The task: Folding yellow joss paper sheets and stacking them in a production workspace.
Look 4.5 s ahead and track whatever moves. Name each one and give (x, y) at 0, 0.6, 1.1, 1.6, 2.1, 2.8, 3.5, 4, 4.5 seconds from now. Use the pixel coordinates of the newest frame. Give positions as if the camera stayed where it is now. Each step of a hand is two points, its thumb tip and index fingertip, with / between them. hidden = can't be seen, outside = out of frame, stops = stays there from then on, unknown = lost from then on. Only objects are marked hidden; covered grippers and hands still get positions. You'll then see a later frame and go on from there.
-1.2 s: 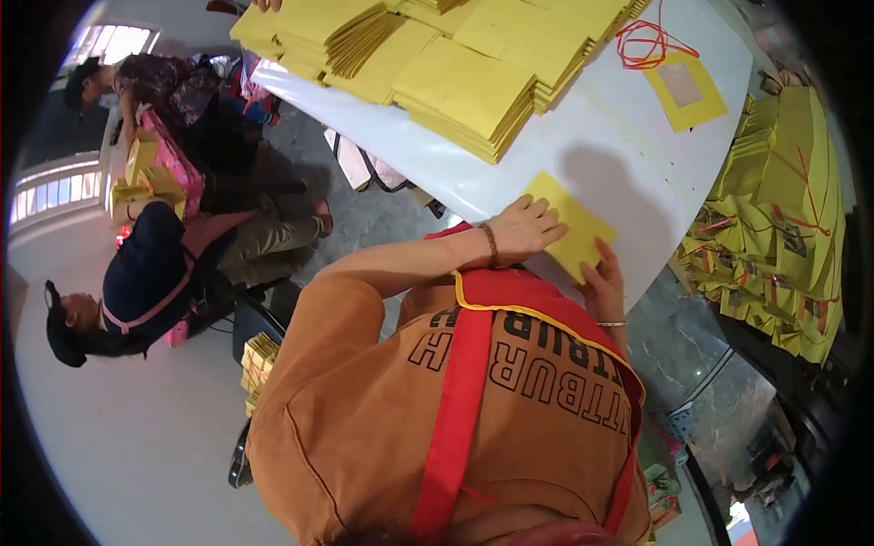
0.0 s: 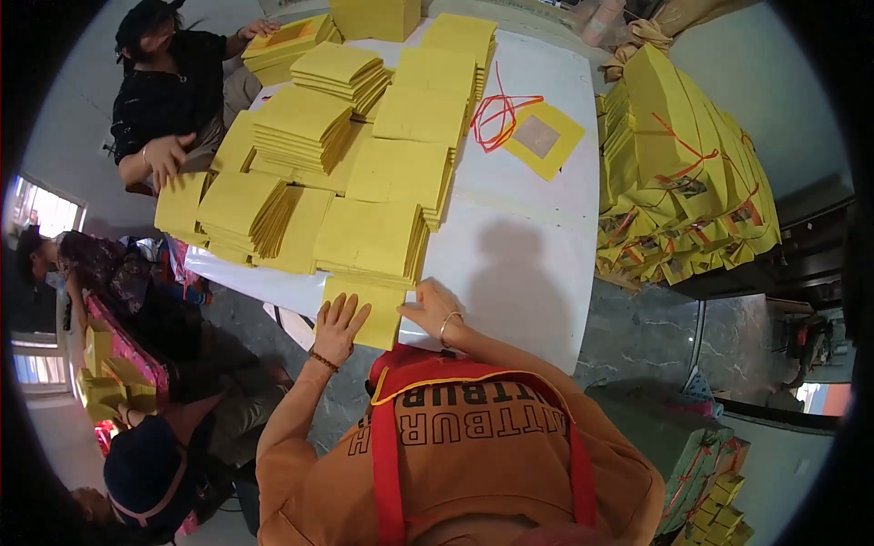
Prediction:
small stack of folded yellow joss paper: (363, 311) (369, 305) (364, 292) (368, 291) (370, 291) (364, 287) (367, 293) (360, 297) (360, 297)
left hand: (348, 328)/(366, 304) (355, 323)/(371, 301) (353, 308)/(372, 285) (364, 313)/(374, 286) (375, 317)/(373, 283) (366, 315)/(366, 286) (368, 299)/(369, 278) (454, 346)/(465, 338) (534, 455)/(545, 455)
right hand: (401, 309)/(418, 294) (401, 281)/(384, 256) (401, 263)/(386, 240) (398, 265)/(387, 234) (391, 336)/(385, 316) (387, 334)/(377, 316) (482, 364)/(487, 353) (496, 396)/(500, 384) (514, 451)/(522, 445)

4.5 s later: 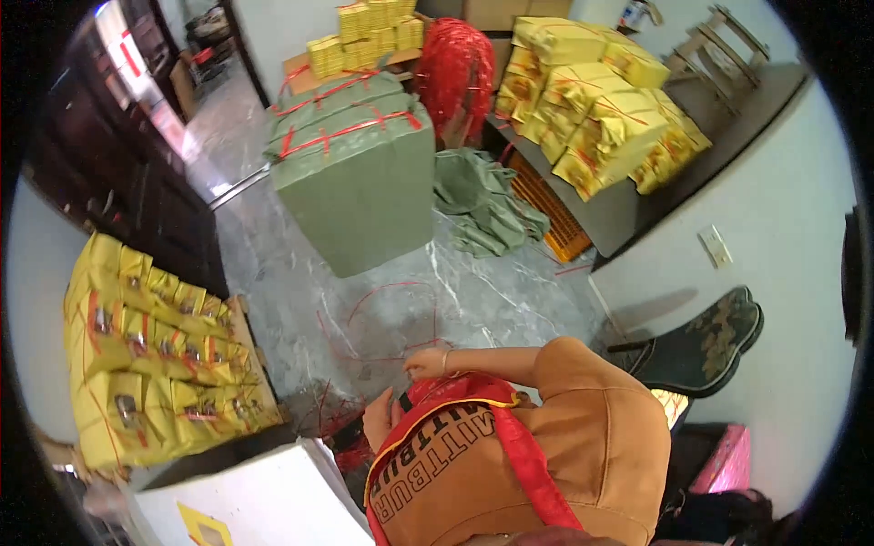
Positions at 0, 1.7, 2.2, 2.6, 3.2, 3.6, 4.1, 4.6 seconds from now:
left hand: (391, 403)/(384, 391) (398, 415)/(386, 405) (285, 428)/(270, 429) (281, 440)/(272, 448) (282, 438)/(271, 440) (234, 447)/(227, 451) (179, 429)/(175, 430) (183, 443)/(182, 442)
right hand: (415, 380)/(407, 371) (481, 322)/(480, 320) (354, 325)/(355, 327) (234, 345)/(237, 347) (110, 420)/(107, 419) (103, 417)/(101, 416) (104, 414)/(102, 419) (100, 423)/(102, 425)

